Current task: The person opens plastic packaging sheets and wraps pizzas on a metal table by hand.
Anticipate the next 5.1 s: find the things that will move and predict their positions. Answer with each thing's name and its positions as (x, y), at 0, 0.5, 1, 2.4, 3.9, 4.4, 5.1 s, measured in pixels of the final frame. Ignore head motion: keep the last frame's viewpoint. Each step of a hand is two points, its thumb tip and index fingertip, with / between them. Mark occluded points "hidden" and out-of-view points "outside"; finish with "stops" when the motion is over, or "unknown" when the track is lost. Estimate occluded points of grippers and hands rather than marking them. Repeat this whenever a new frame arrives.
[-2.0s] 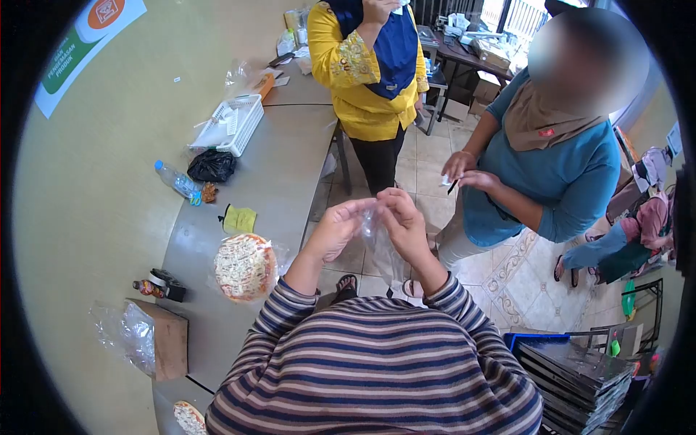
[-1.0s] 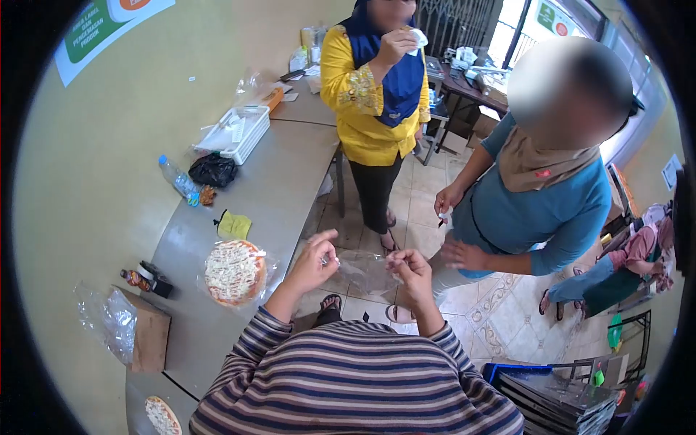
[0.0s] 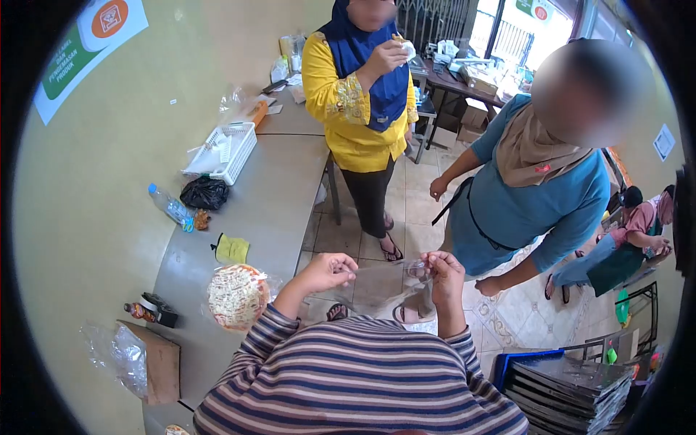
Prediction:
long clear plastic sheet: (386, 285) (393, 301) (398, 322) (376, 294) (392, 370) (351, 410) (385, 396)
left hand: (353, 276)/(357, 268) (363, 313)/(365, 302) (365, 316)/(366, 316) (374, 287)/(374, 287) (389, 365)/(385, 363) (342, 398)/(338, 396) (377, 386)/(376, 385)
right hand: (434, 257)/(431, 254) (430, 280)/(427, 278) (425, 318)/(432, 301) (382, 286)/(380, 280) (397, 357)/(397, 357) (356, 403)/(353, 395) (390, 390)/(389, 383)

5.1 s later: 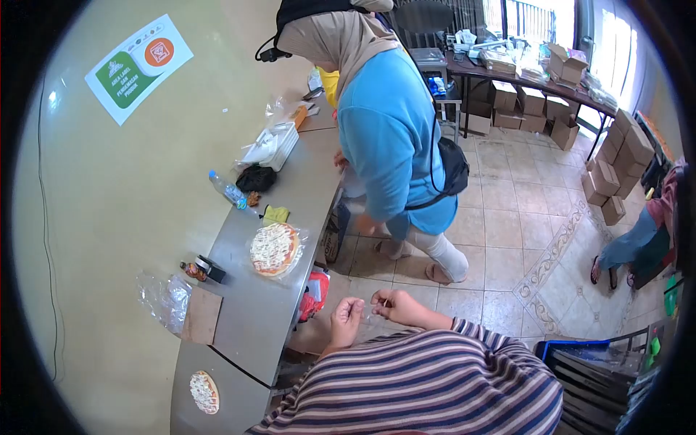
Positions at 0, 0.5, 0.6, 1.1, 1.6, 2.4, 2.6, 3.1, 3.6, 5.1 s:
long clear plastic sheet: (370, 318) (387, 298) (383, 299) (366, 306) (378, 288) (386, 317) (374, 321) (303, 337) (237, 355) (244, 299)
left hand: (361, 303)/(362, 305) (376, 290)/(378, 289) (370, 293)/(372, 293) (320, 297)/(326, 297) (336, 290)/(338, 291) (345, 303)/(366, 297) (367, 312)/(380, 314) (335, 340)/(354, 342) (269, 363)/(273, 353) (221, 376)/(217, 379)
right hand: (375, 311)/(375, 305) (402, 291)/(400, 287) (395, 294)/(394, 290) (407, 293)/(403, 290) (419, 266)/(412, 246) (374, 292)/(368, 289) (333, 308)/(328, 306) (208, 354)/(206, 350) (151, 375)/(149, 370) (243, 230)/(247, 237)

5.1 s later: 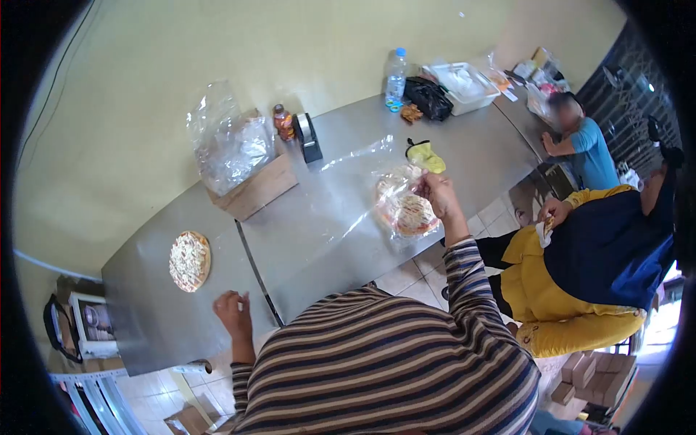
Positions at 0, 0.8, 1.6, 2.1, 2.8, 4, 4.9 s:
long clear plastic sheet: (337, 223) (329, 237) (315, 262) stops
cheese-topped pizza: (190, 261) (190, 261) (190, 261) (190, 261) (190, 261) (190, 261) (172, 259)
left hand: (245, 296)/(240, 301) (282, 283)/(267, 273) (306, 258)/(284, 241) (305, 255)/(286, 237) (308, 267)/(291, 247) (156, 288)/(174, 288) (139, 275)/(156, 269)
right hand: (422, 171)/(417, 180) (413, 205)/(413, 196) (595, 158)/(591, 123) (473, 152)/(490, 135) (391, 186)/(400, 177) (211, 229)/(214, 237) (177, 228)/(175, 237)

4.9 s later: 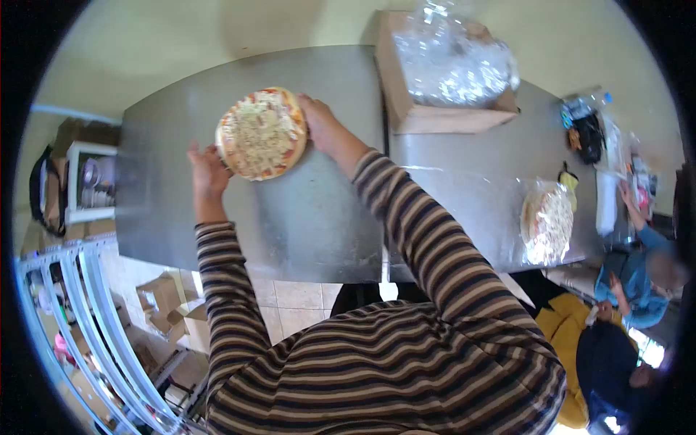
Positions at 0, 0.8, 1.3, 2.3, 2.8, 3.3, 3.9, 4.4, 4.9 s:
cheese-topped pizza: (261, 134) (433, 225) (445, 220) (436, 215) stops
cardboard box of plastic wrap: (446, 76) (446, 76) (446, 76) (446, 76) (457, 84) (454, 75) stops
left hand: (193, 144)/(225, 139) (387, 210)/(408, 223) (420, 206)/(432, 217) (443, 153)/(414, 139) (411, 62)/(397, 54) (398, 210)/(401, 194) (327, 165)/(320, 146) (334, 163)/(328, 159) (423, 149)/(424, 143)
right hand: (298, 95)/(285, 106) (502, 223)/(486, 224) (511, 226)/(495, 227) (501, 232)/(499, 228) (511, 256)/(515, 251) (485, 250)/(492, 237) (356, 277)/(349, 266) (333, 277)/(337, 273) (436, 290)/(440, 283)

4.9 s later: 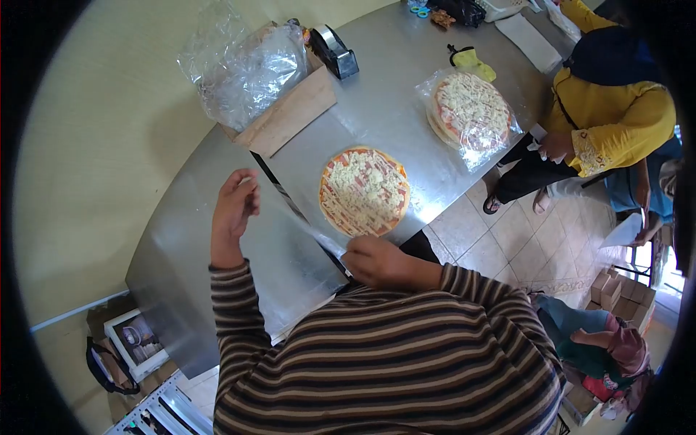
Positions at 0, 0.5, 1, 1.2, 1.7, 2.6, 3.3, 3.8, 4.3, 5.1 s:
long clear plastic sheet: (353, 201) (372, 194) (378, 191) (380, 190) (384, 189) (398, 175) (411, 168) (421, 162) (424, 162) (394, 168)
left hand: (254, 181)/(257, 174) (343, 128)/(345, 126) (359, 124)/(358, 121) (363, 120)/(360, 118) (383, 131)/(374, 113) (416, 165)/(410, 143) (398, 90)/(405, 97) (383, 93)/(391, 99) (407, 90)/(404, 74) (359, 113)/(359, 113)
right hand: (353, 268)/(350, 261) (408, 215)/(415, 198) (419, 201)/(418, 199) (422, 194)/(421, 196) (426, 192)/(425, 199) (423, 182)/(415, 163) (430, 156)/(439, 139) (492, 131)/(486, 130) (485, 132)/(483, 120) (433, 205)/(425, 193)

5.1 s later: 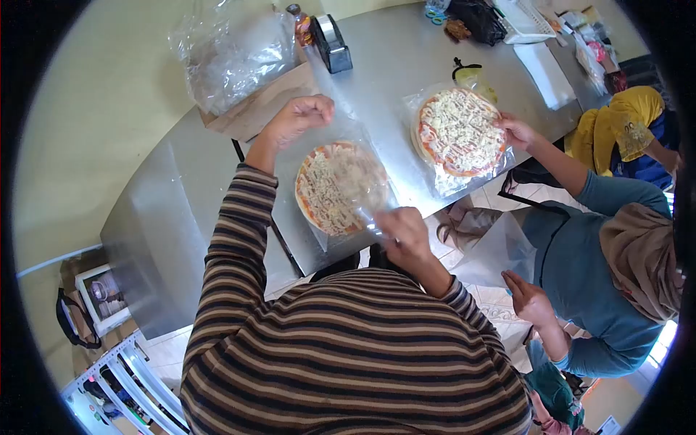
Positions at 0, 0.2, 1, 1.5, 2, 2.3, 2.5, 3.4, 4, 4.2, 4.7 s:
long clear plastic sheet: (353, 183) (338, 188) (330, 192) (332, 192) (333, 190) (330, 190) (331, 191) (340, 190) (382, 177) (441, 149) (466, 132)
cheese-topped pizza: (341, 188) (341, 188) (341, 188) (341, 188) (341, 188) (341, 188) (341, 188) (341, 188) (382, 176) (439, 148) (464, 130)
left hand: (329, 120)/(329, 120) (300, 146)/(302, 148) (291, 163)/(290, 155) (328, 203)/(326, 173) (311, 197)/(289, 170) (314, 220)/(296, 188) (328, 233)/(313, 198) (302, 196)/(298, 192) (345, 189)/(338, 185) (402, 159)/(394, 154) (437, 132)/(425, 128)
right hand: (384, 229)/(377, 216) (350, 248)/(337, 236) (324, 258)/(317, 250) (325, 256)/(318, 246) (369, 200)/(383, 178) (368, 177)/(375, 157) (348, 158)/(353, 138) (378, 155)/(376, 166) (426, 143)/(419, 147) (487, 114)/(478, 121) (501, 109)/(498, 113)

